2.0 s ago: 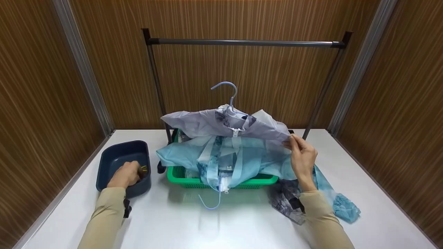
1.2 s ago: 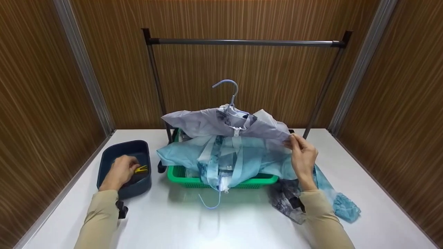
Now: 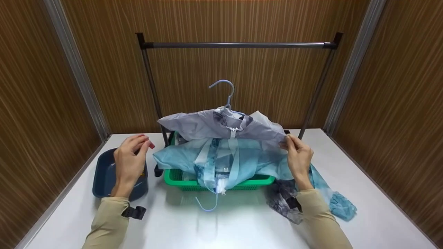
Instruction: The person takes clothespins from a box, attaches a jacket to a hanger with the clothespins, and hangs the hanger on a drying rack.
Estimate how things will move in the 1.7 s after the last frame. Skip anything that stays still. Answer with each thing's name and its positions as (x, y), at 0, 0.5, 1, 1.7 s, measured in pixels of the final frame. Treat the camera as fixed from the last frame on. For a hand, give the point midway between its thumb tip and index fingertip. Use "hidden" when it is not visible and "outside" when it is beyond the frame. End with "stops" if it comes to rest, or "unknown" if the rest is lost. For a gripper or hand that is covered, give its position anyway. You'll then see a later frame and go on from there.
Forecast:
red clothespin: (151, 145) (170, 131) (199, 125) (232, 121)
left hand: (153, 138) (175, 129) (203, 123) (237, 120)

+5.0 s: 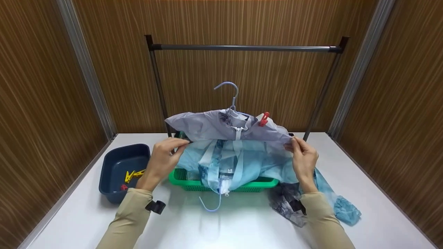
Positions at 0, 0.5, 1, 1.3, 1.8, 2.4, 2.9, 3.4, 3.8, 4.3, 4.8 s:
yellow clothespin: (129, 177) hidden hidden hidden (133, 173) (130, 171) (127, 169) (130, 161) (132, 154) (143, 146) (157, 136)
left hand: (192, 143) (173, 144) (151, 156) (143, 166) (136, 172) (132, 173) (129, 170) (132, 157) (136, 148) (145, 142) (158, 133)

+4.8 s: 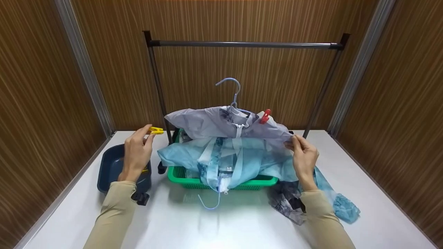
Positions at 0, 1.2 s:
yellow clothespin: (156, 131) (201, 109)
left hand: (157, 128) (202, 107)

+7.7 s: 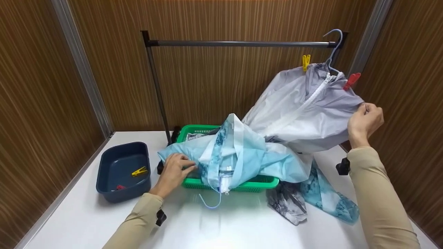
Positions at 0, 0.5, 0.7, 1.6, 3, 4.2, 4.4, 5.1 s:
grey and white jacket on a hanger: (305, 111) (308, 107) (308, 107) (314, 106) stops
light blue jacket on a hanger: (234, 155) (238, 150) (239, 149) (237, 147) (236, 137) stops
left hand: (200, 164) (204, 160) (206, 157) (204, 126) (208, 115) (165, 139) (159, 146) (144, 166)
right hand: (363, 105) (365, 100) (362, 98) (280, 136) (289, 123) stops

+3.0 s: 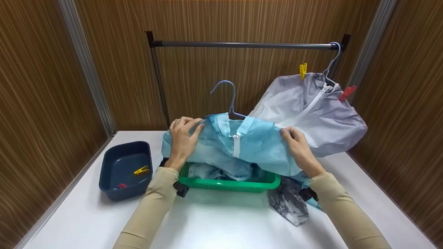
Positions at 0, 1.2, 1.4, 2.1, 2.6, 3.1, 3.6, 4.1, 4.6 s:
yellow clothespin: (141, 170) (141, 170) (141, 170) (141, 170) (144, 170) (140, 163) (134, 155) (149, 138) (185, 118)
left hand: (207, 122) (165, 143) (160, 149) (144, 167) (148, 170) (143, 172) (141, 150) (154, 130) (189, 114)

